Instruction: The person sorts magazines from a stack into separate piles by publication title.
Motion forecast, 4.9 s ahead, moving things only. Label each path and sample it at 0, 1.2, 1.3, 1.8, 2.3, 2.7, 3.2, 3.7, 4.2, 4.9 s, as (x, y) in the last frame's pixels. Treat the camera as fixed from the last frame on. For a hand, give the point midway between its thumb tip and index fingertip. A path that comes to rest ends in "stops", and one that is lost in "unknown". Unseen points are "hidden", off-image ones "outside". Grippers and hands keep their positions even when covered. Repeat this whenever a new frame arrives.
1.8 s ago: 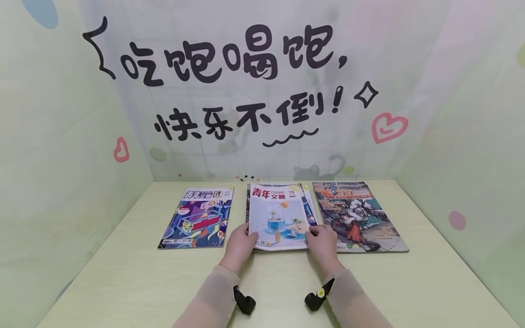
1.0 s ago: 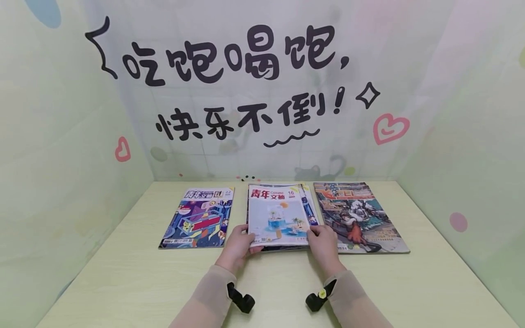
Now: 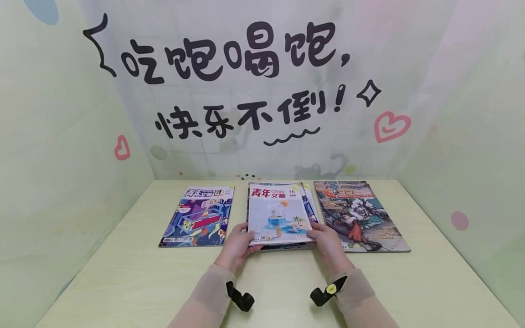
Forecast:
white magazine with red title and blue popsicle cover: (278, 212) (273, 210) (268, 209) (238, 213) (209, 215) (201, 220) (199, 219) stops
left hand: (243, 226) (237, 224) (231, 223) (201, 228) (172, 232) (161, 234) (159, 235) (159, 234) (204, 223) (250, 223)
right hand: (300, 226) (294, 224) (289, 224) (258, 225) (228, 227) (217, 232) (212, 235) (215, 238) (248, 224) (293, 217)

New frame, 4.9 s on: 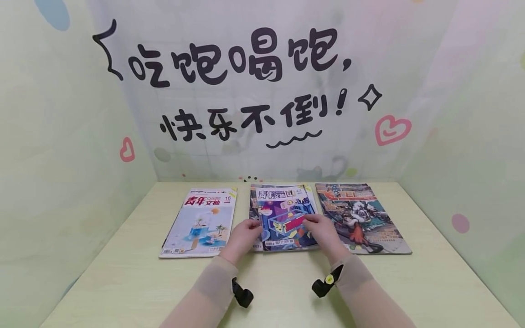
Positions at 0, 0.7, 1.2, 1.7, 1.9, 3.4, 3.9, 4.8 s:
right hand: (295, 218) (308, 224) (308, 225) (305, 226) (306, 226) (304, 221) (304, 221) (304, 225)

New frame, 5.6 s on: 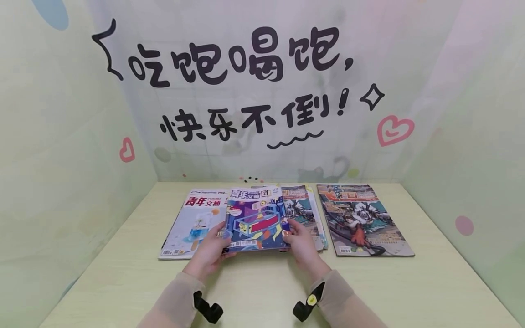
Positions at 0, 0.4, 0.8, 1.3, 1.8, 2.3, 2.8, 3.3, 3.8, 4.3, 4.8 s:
purple cartoon-cover magazine: (256, 218) (233, 220) (212, 224) (201, 229) stops
large comic magazine with orange title: (294, 216) (294, 216) (294, 216) (294, 216) (294, 216) (294, 216) (294, 216) (294, 216) (294, 216) (283, 217) (283, 218)
left hand: (219, 229) (194, 232) (173, 234) (163, 238) (160, 239) (160, 239) (186, 230) (235, 227) (247, 224) (243, 231) (243, 230)
right hand: (278, 227) (253, 228) (231, 229) (219, 238) (215, 239) (217, 241) (245, 236) (275, 226) (299, 223) (305, 228) (304, 229)

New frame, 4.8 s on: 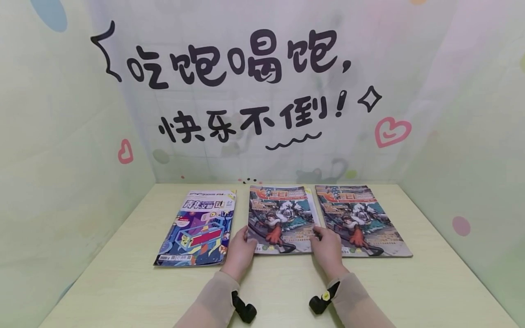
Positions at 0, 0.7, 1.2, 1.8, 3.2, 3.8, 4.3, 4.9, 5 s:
large comic magazine with orange title: (282, 219) (281, 219) (281, 216) (281, 216) (283, 216) (300, 215) (331, 215) (356, 218) (359, 220)
left hand: (241, 232) (242, 235) (242, 232) (243, 234) (242, 229) (260, 229) (291, 229) (327, 241) (329, 244)
right hand: (303, 230) (303, 229) (303, 229) (305, 225) (308, 229) (328, 227) (358, 229) (385, 234) (389, 236)

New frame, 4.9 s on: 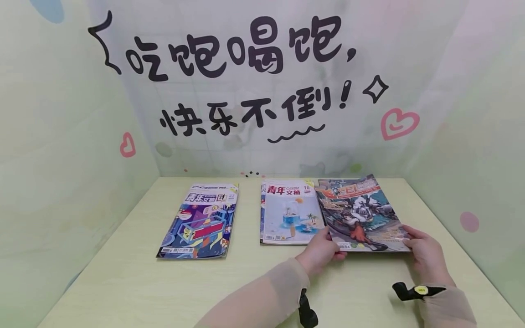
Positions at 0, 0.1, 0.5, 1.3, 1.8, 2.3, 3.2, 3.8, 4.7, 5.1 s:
large comic magazine with orange title: (359, 213) (362, 215) (365, 221) stops
left hand: (329, 236) (331, 239) (334, 245) (317, 238) (279, 224) (258, 222) stops
right hand: (389, 230) (393, 231) (397, 233) (381, 223) (337, 217) (313, 217) (310, 225) (310, 225) (313, 219) (314, 219)

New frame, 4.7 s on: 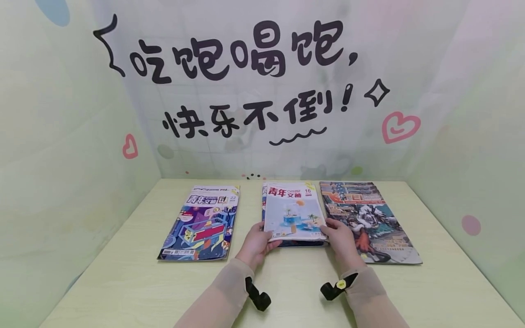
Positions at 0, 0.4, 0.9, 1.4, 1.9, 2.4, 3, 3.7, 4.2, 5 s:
white magazine with red title and blue popsicle cover: (294, 211) (294, 212) (294, 213) (291, 211) (283, 211) (261, 213) (231, 217) (207, 226) (202, 231) (201, 232)
left hand: (261, 225) (261, 226) (259, 224) (258, 222) (247, 223) (224, 226) (192, 232) (165, 241) (160, 241) (178, 232)
right hand: (314, 221) (315, 222) (315, 226) (314, 222) (304, 223) (282, 226) (252, 228) (225, 237) (218, 244) (231, 241)

